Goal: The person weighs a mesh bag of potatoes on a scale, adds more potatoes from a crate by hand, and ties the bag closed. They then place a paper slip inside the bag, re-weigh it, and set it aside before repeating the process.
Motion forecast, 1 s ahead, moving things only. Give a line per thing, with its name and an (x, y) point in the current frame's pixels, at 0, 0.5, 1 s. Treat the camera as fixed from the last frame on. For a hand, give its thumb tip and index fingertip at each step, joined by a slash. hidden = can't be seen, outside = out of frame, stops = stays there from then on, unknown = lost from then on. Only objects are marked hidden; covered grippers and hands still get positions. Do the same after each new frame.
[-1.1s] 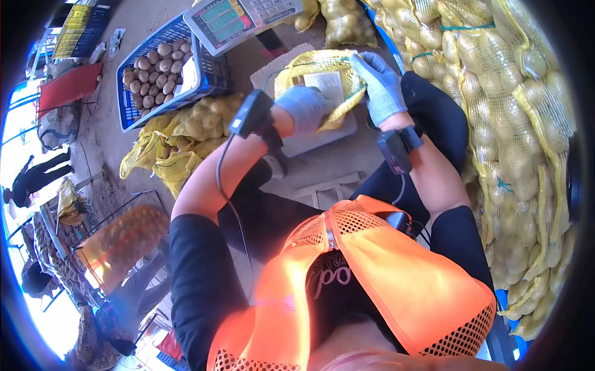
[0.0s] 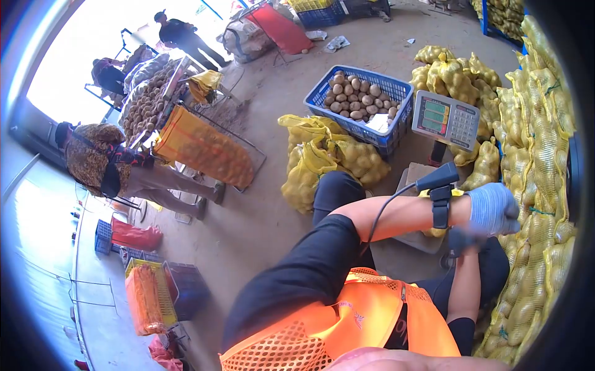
left hand: (509, 228)/(501, 220) (432, 237)/(434, 238) (441, 228)/(444, 231)
right hand: (442, 206)/(447, 196) (458, 183)/(455, 191) (440, 192)/(448, 192)

